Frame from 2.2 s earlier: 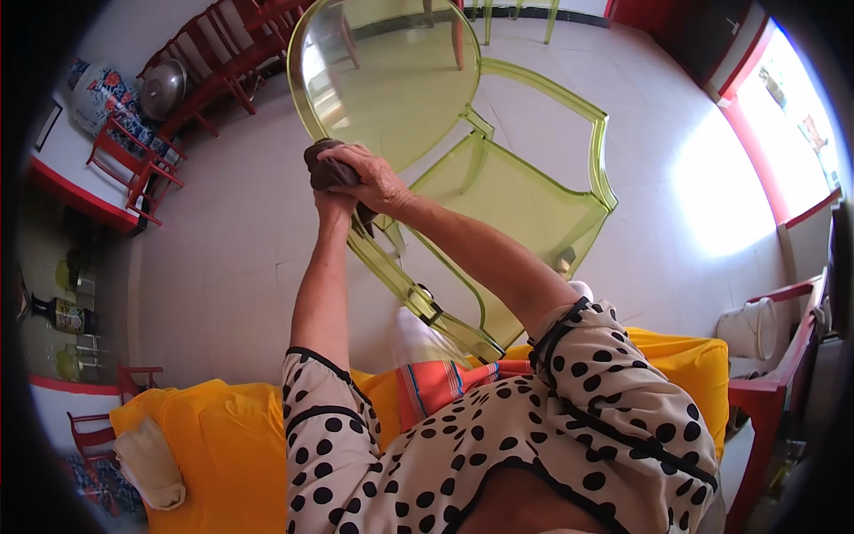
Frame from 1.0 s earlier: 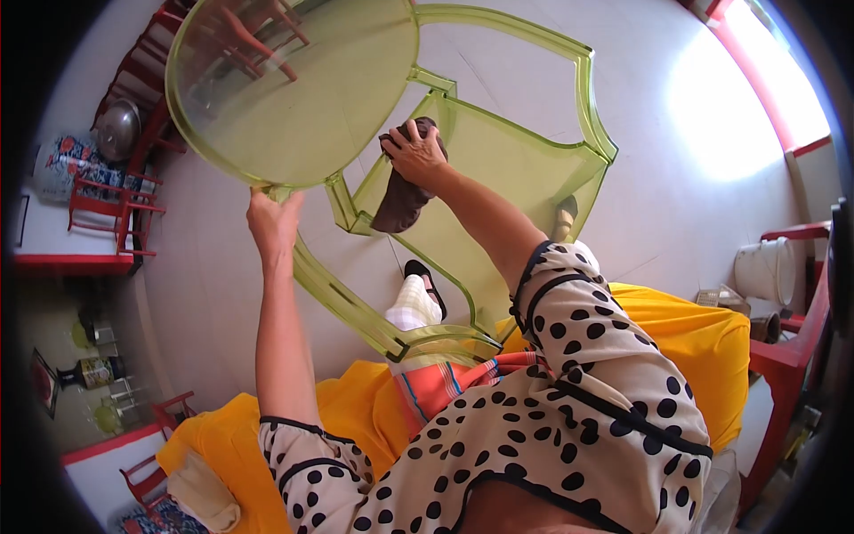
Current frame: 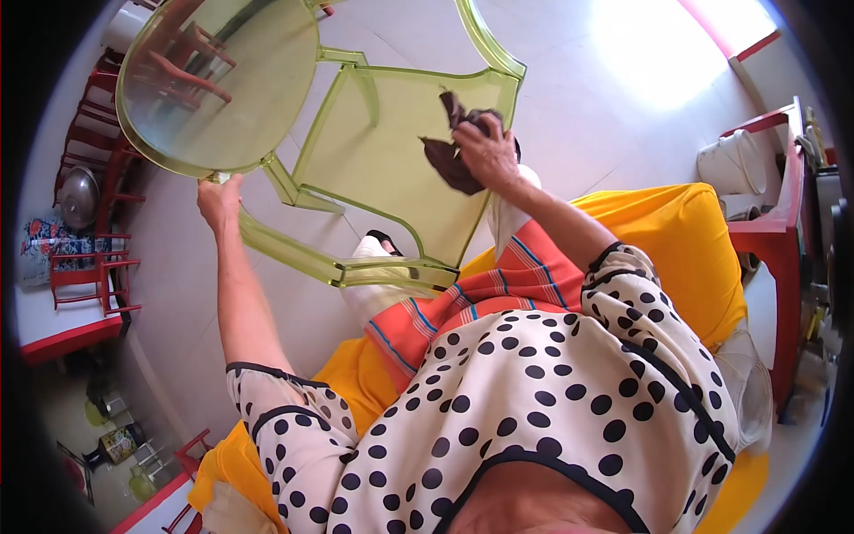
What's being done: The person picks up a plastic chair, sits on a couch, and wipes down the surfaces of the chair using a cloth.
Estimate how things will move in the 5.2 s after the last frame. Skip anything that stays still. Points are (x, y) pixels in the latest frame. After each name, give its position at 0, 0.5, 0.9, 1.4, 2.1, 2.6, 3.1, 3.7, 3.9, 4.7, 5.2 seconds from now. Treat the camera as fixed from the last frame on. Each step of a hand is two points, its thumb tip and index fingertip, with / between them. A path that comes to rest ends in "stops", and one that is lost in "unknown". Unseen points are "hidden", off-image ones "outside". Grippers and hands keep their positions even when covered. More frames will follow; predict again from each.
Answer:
dark brown cloth: (458, 147) (418, 197) (403, 185) (476, 156) (498, 117) (501, 120) (499, 127) (465, 233) (468, 230) (483, 204) (456, 132)
left hand: (237, 175)/(220, 175) (237, 175)/(221, 174) (236, 176)/(221, 174) (236, 176)/(221, 174) (235, 177)/(220, 175) (227, 181)/(217, 183) (218, 177)/(211, 184) (218, 176)/(211, 182) (221, 175)/(215, 183) (231, 174)/(215, 175) (232, 175)/(213, 174)
right hand: (462, 153)/(455, 138) (410, 192)/(401, 178) (391, 198)/(389, 180) (483, 140)/(485, 124) (511, 105)/(506, 109) (500, 110)/(497, 112) (489, 119)/(488, 119) (458, 236)/(461, 217) (463, 243)/(465, 225) (483, 195)/(487, 166) (445, 137)/(440, 111)

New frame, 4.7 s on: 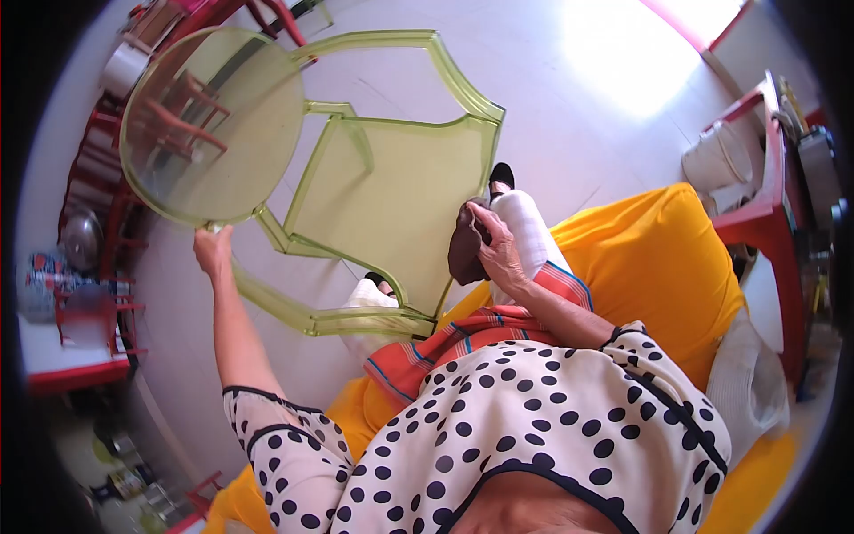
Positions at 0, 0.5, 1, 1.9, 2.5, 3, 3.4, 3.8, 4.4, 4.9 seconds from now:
translucent green plastic chair: (327, 180) (326, 183) (312, 186) (306, 191) (327, 171) (330, 172) (328, 170) (326, 184) (325, 193) (319, 190)
dark brown cloth: (468, 244) (438, 175) (379, 154) (353, 248) (425, 278) (425, 277) (425, 279) (390, 247) (374, 232) (371, 230)
left hand: (227, 228)/(212, 228) (228, 229)/(209, 227) (226, 229)/(209, 229) (223, 228)/(208, 230) (227, 225)/(208, 222) (236, 248)/(208, 248) (233, 255)/(212, 256) (237, 254)/(218, 256) (277, 274)/(283, 275) (336, 244)/(339, 241)
right hand: (467, 235)/(469, 206) (428, 180)/(420, 155) (372, 154)/(361, 139) (344, 277)/(333, 275) (413, 308)/(399, 303) (411, 311)/(399, 303) (409, 297)/(398, 287) (350, 221)/(346, 209) (402, 193)/(395, 171) (402, 194)/(395, 171)

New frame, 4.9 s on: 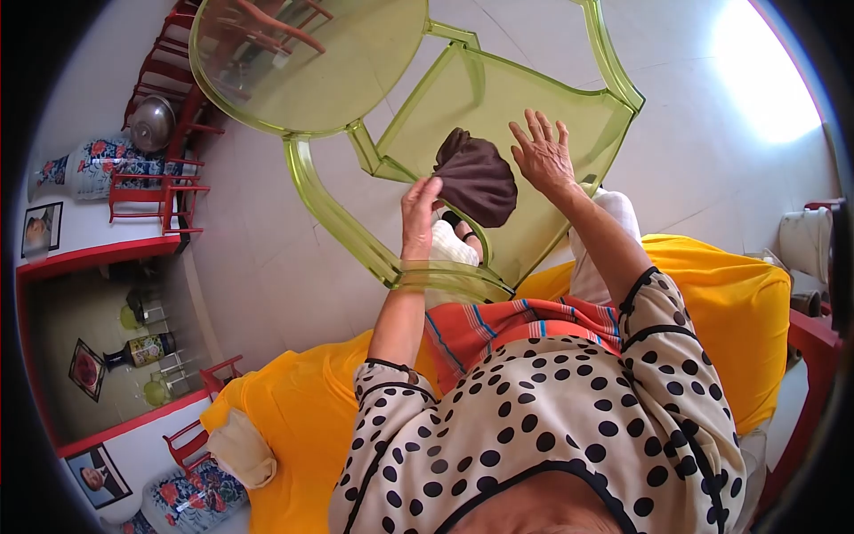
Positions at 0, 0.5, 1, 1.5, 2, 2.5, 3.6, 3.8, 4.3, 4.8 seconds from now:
translucent green plastic chair: (427, 120) (427, 115) (425, 114) (425, 117) (426, 114) (426, 116) (427, 107) (433, 108) (450, 93) (449, 82)
dark brown cloth: (474, 178) (355, 163) (358, 153) (365, 162) (374, 181) (375, 208) (348, 160) (350, 184) (257, 153) (222, 88)
left hand: (434, 183)/(437, 180) (333, 165)/(335, 154) (369, 126)/(337, 126) (376, 141)/(345, 148) (385, 168)/(358, 175) (370, 189)/(368, 189) (342, 136)/(342, 143) (331, 161)/(343, 165) (254, 143)/(259, 137) (196, 93)/(215, 90)

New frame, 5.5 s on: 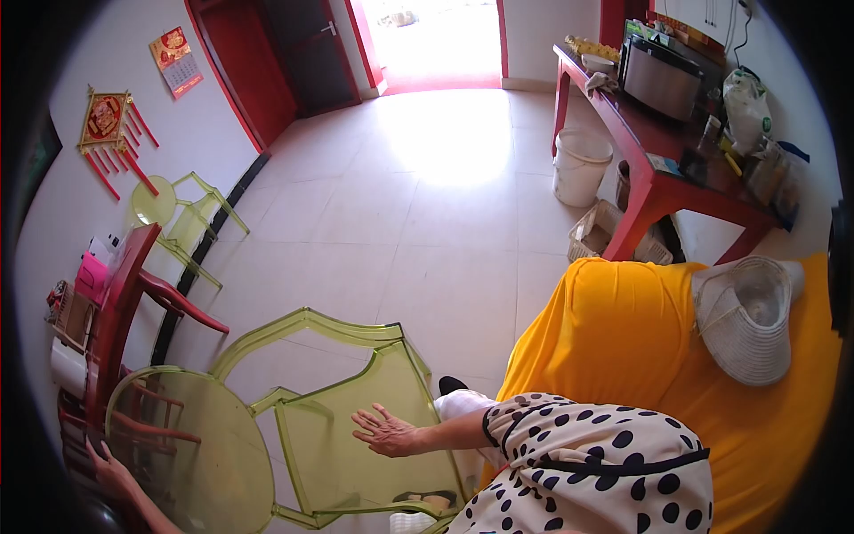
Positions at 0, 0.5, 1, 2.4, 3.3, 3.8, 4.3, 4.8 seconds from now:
translucent green plastic chair: (294, 441) (295, 443) (296, 435) (304, 466) (294, 473) (291, 469) (290, 467) (289, 476)
dark brown cloth: (96, 447) (128, 340) (283, 315) (352, 437) (331, 465) (339, 408) (360, 433) (309, 427)
left hand: (97, 443)/(85, 436) (126, 341)/(116, 328) (279, 299)/(265, 298) (269, 447)/(257, 443) (265, 449)/(251, 444) stops
right hand: (371, 447)/(355, 431) (372, 446)/(355, 431) (372, 446)/(355, 431) (373, 443)/(360, 432) (340, 485)/(312, 463) (343, 415)/(323, 405) (363, 444)/(340, 434) (308, 439)/(284, 426)

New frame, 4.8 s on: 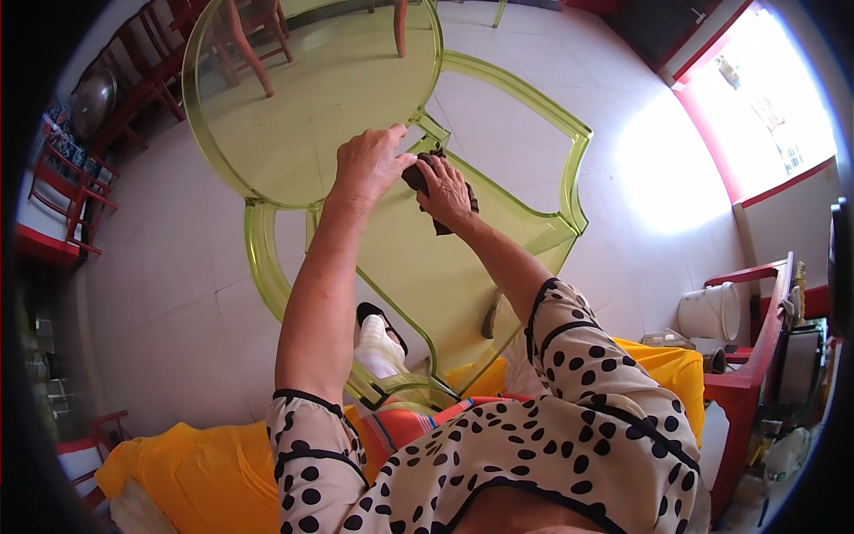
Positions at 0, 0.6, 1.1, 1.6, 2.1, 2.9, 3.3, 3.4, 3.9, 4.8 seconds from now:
translucent green plastic chair: (394, 200) (388, 188) (386, 188) (384, 181) (386, 187) (392, 204) (403, 203) stops
dark brown cloth: (438, 187) (427, 170) (432, 185) (430, 131) (444, 154) (379, 263) (466, 347) (491, 336) (553, 241) (482, 236)
right hand: (420, 193)/(420, 160) (402, 170)/(403, 139) (426, 172)/(425, 151) (431, 108)/(431, 104) (454, 140)/(458, 125) (378, 283)/(360, 265) (478, 367)/(459, 354) (501, 352)/(486, 336) (548, 228)/(554, 205) (454, 241)/(448, 216)

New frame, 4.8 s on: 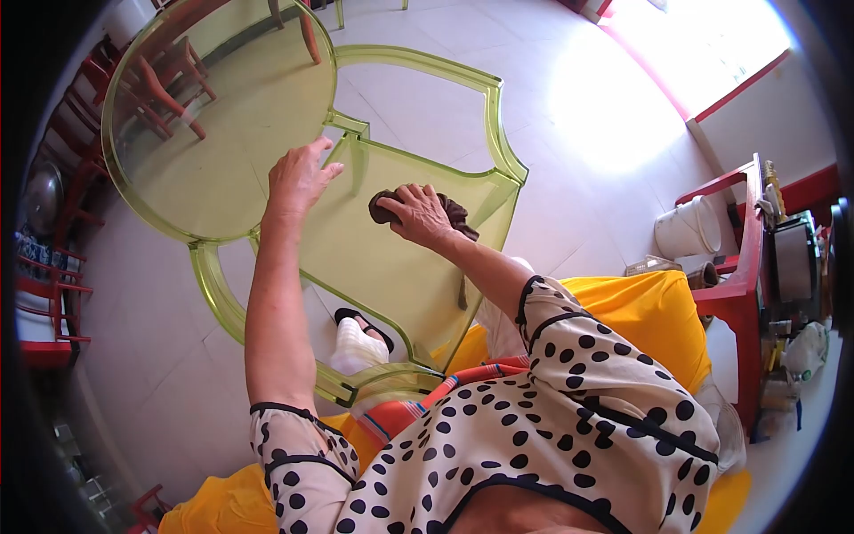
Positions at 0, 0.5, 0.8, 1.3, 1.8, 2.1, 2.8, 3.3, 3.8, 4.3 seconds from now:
dark brown cloth: (420, 212) (406, 198) (407, 205) (412, 270) (417, 295) (411, 285) (383, 232) (454, 192) (474, 218) (458, 239)
right hand: (395, 225)/(381, 203) (383, 209)/(369, 187) (384, 217)/(369, 194) (392, 293)/(372, 269) (398, 321)/(377, 300) (392, 310)/(371, 289) (361, 251)/(342, 231) (440, 201)/(435, 175) (458, 227)/(459, 199) (443, 256)/(433, 230)

